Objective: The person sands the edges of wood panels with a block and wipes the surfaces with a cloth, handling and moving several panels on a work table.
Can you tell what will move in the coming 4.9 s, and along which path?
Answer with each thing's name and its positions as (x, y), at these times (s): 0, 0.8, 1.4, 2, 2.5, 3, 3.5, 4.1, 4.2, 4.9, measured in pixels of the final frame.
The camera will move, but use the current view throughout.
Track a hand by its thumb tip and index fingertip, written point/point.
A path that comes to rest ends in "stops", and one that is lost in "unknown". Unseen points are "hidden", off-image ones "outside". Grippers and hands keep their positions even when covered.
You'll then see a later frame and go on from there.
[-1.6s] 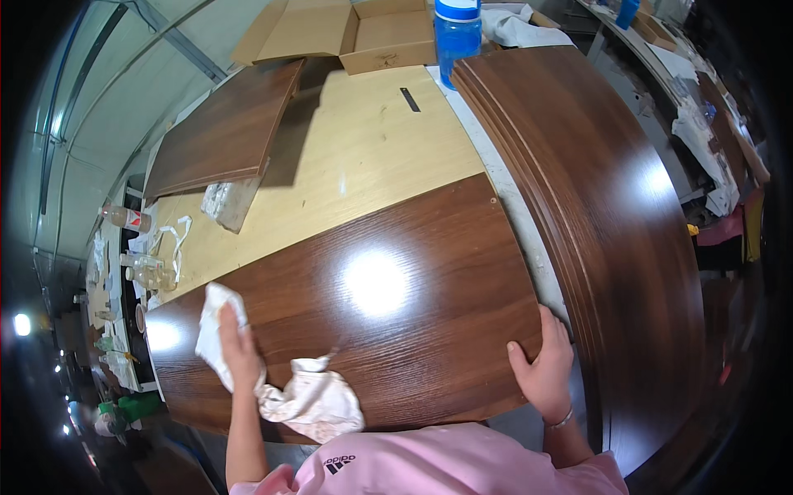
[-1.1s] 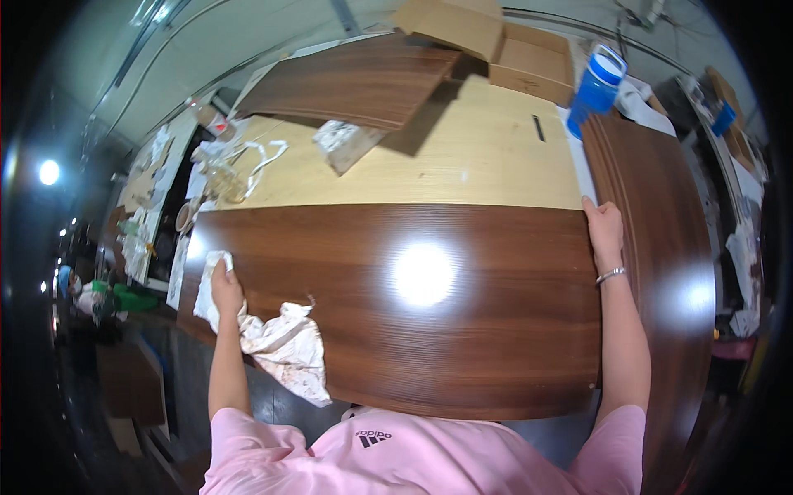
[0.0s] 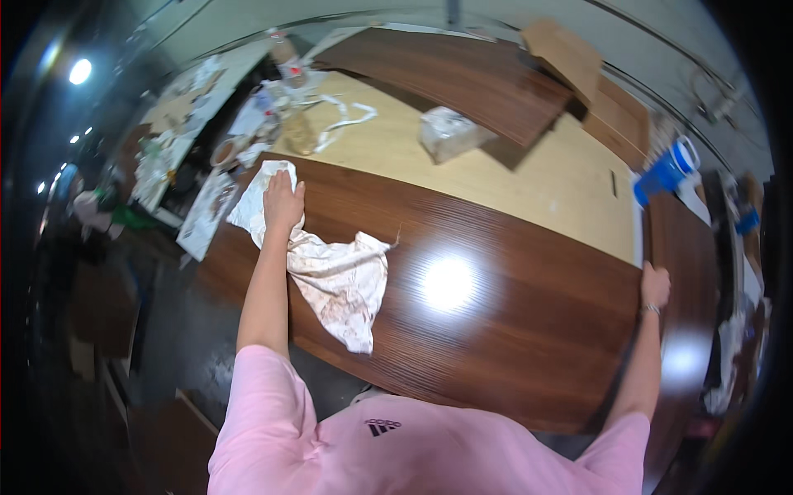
dark brown wood panel: (440, 295) (450, 286) (471, 208) (484, 278) (489, 331) (390, 353) (405, 346) (436, 292) (440, 278) (421, 264)
stained white cloth: (322, 266) (299, 262) (243, 226) (251, 231) (262, 290) (295, 425) (307, 455) (329, 405) (336, 392) (316, 402)
left hand: (301, 185)/(284, 171) (261, 176)/(247, 175) (180, 114)/(195, 114) (163, 173)/(167, 165) (208, 265)/(209, 237) (241, 405)/(275, 362) (289, 426)/(304, 415) (310, 363)/(328, 361) (317, 346)/(330, 347) (337, 362)/(335, 380)
right hand: (647, 263)/(654, 273) (663, 281)/(663, 293) (756, 257)/(745, 270) unknown

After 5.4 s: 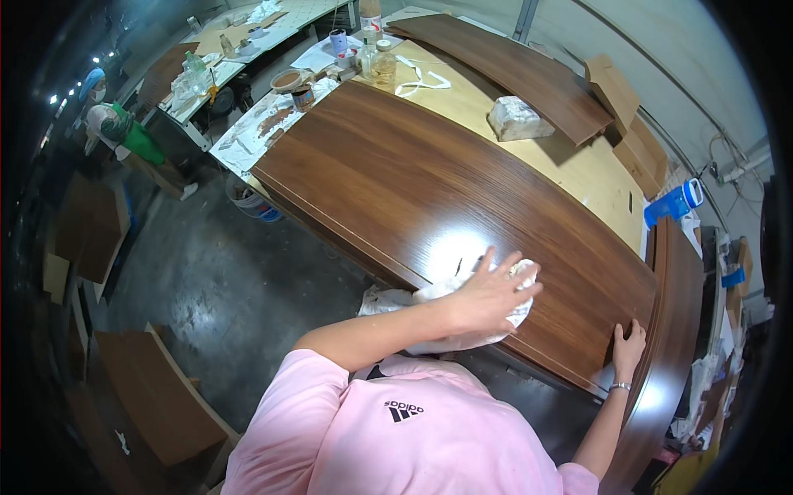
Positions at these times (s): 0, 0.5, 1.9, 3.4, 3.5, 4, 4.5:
stained white cloth: (465, 309) (539, 318) (433, 214) (441, 220) (443, 218) (375, 197) (383, 199)
gray sanding block: (275, 136) (275, 136) (289, 115) (359, 75) (373, 87) (375, 88) (493, 84)
left hand: (512, 319)/(536, 287) (554, 311)/(559, 278) (291, 136)/(290, 120) (363, 89)/(368, 76) (370, 101)/(379, 86) (366, 113)/(379, 93) (405, 227)/(422, 203)
right hand: (620, 328)/(635, 322) (529, 320)/(562, 277) (470, 219)/(467, 191) (464, 220)/(465, 196) (460, 217)/(463, 193) (390, 123)/(406, 71) (477, 90)/(505, 97)

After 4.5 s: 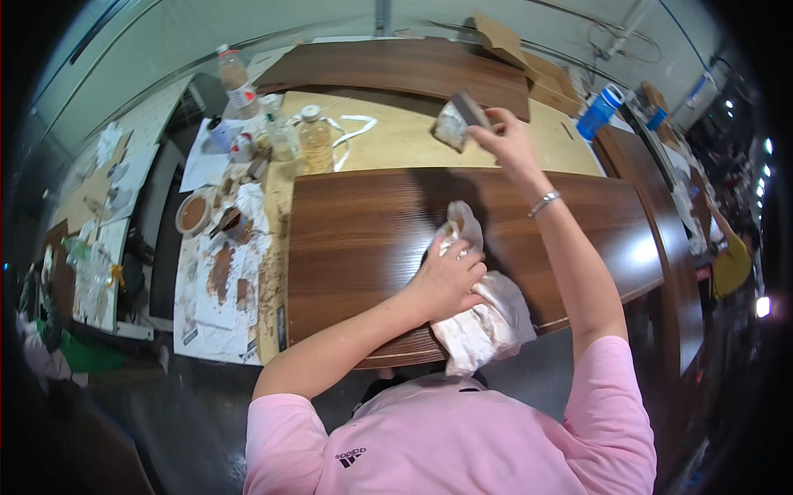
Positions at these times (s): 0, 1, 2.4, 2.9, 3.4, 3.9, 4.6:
stained white cloth: (477, 303) (424, 321) (452, 275) (453, 271) (452, 277) (435, 275) (438, 256)
gray sanding block: (472, 114) (418, 152) (623, 170) (644, 195) (676, 272) (657, 276) (669, 282)
left hand: (478, 302)/(478, 271) (395, 312)/(394, 287) (446, 235)/(458, 215) (448, 230)/(460, 209) (451, 224)/(462, 205) (442, 218)/(454, 200) (443, 219)/(453, 200)
right hand: (468, 130)/(481, 120) (402, 171)/(405, 159) (605, 179)/(610, 174) (628, 196)/(633, 200) (657, 277)/(667, 274) (626, 289)/(642, 271) (644, 292)/(662, 278)

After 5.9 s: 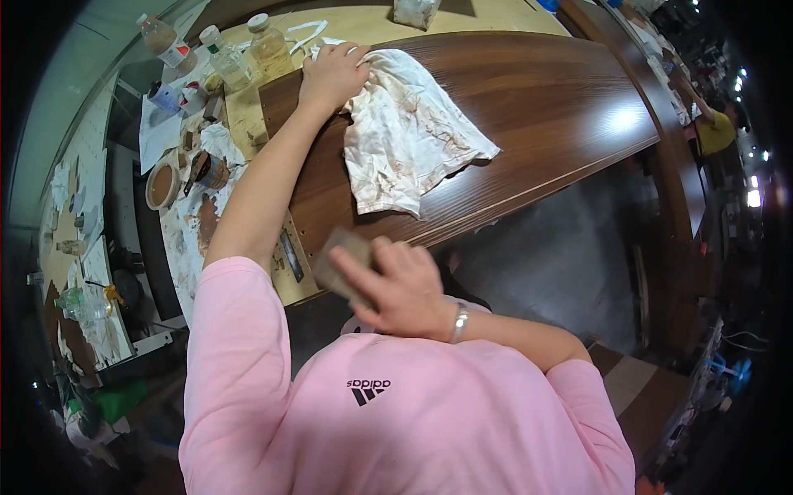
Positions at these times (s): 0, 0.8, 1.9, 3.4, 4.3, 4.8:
stained white cloth: (403, 130) (412, 123) (461, 115) (447, 88) (427, 101) (428, 100)
gray sanding block: (344, 265) (489, 222) (499, 92) (239, 105) stops
small brown sandpaper piece: hidden hidden hidden (242, 210) (252, 102) (249, 86)
left hand: (361, 65)/(363, 47) (359, 65)/(361, 49) (521, 125)/(508, 78) (251, 222)/(237, 219) (258, 113)/(253, 93) (251, 93)/(251, 71)
right hand: (360, 305)/(337, 253) (503, 227)/(517, 188) (494, 135)/(531, 70) (485, 44)/(482, 17) (431, 116)/(436, 95) (431, 116)/(435, 95)

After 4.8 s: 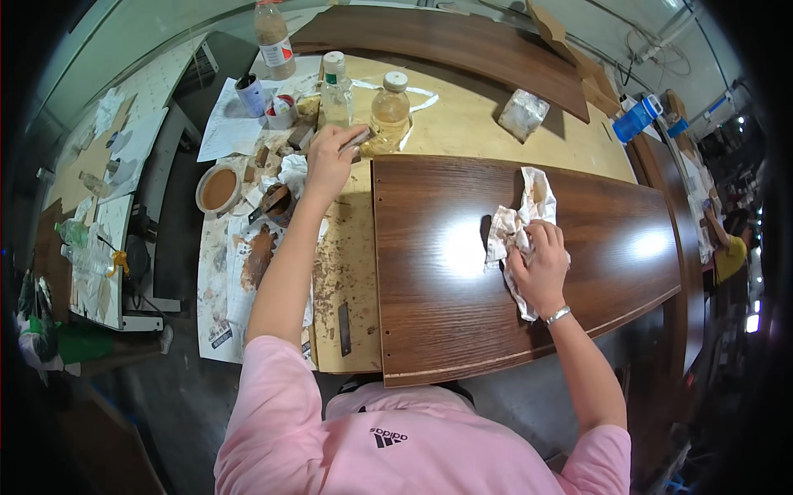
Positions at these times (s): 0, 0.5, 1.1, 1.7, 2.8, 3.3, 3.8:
stained white cloth: (523, 235) (525, 234) (471, 246) (389, 282) (482, 276) (416, 303) (426, 303)
small brown sandpaper piece: (356, 140) (367, 304) (352, 363) (312, 309) (550, 253) (432, 154) (488, 150)
left hand: (355, 149)/(364, 126) (353, 315)/(374, 302) (336, 377)/(346, 365) (314, 325)/(308, 296) (501, 289)/(515, 245) (432, 337)/(441, 307) (446, 339)/(452, 311)
right hand: (517, 248)/(529, 231) (521, 249)/(532, 232) (448, 285)/(450, 245) (369, 306)/(362, 294) (549, 263)/(547, 245) (435, 165)/(439, 164) (490, 157)/(489, 157)

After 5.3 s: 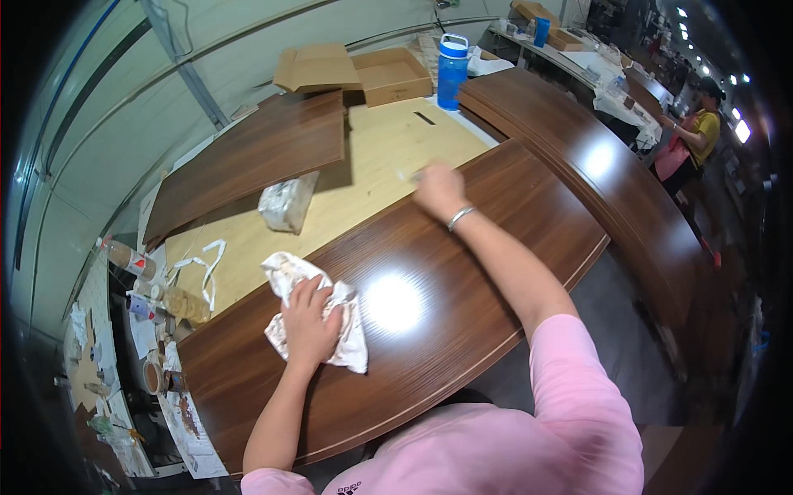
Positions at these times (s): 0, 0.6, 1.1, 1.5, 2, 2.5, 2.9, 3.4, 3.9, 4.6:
stained white cloth: (316, 312) (311, 315) (309, 314) (307, 315) (308, 316) (453, 292) (462, 294) (462, 294) (443, 285) (529, 273)
small brown sandpaper piece: (416, 177) (492, 137) (511, 140) (514, 143) (536, 161) (491, 191) (484, 226) (424, 288) (363, 329) (469, 213)
left hand: (338, 311)/(330, 293) (319, 316)/(314, 299) (314, 315)/(307, 299) (315, 316)/(308, 300) (311, 317)/(306, 299) (444, 280)/(436, 260) (461, 232)/(463, 237) (407, 308)/(406, 295) (358, 347)/(363, 310) (465, 221)/(460, 204)
right hand: (423, 188)/(422, 190) (493, 141)/(499, 143) (510, 139)/(509, 138) (512, 143)/(510, 143) (537, 163)/(535, 159) (496, 201)/(486, 184) (496, 231)/(485, 213) (442, 295)/(424, 280) (411, 292)/(393, 255) (548, 253)/(546, 230)

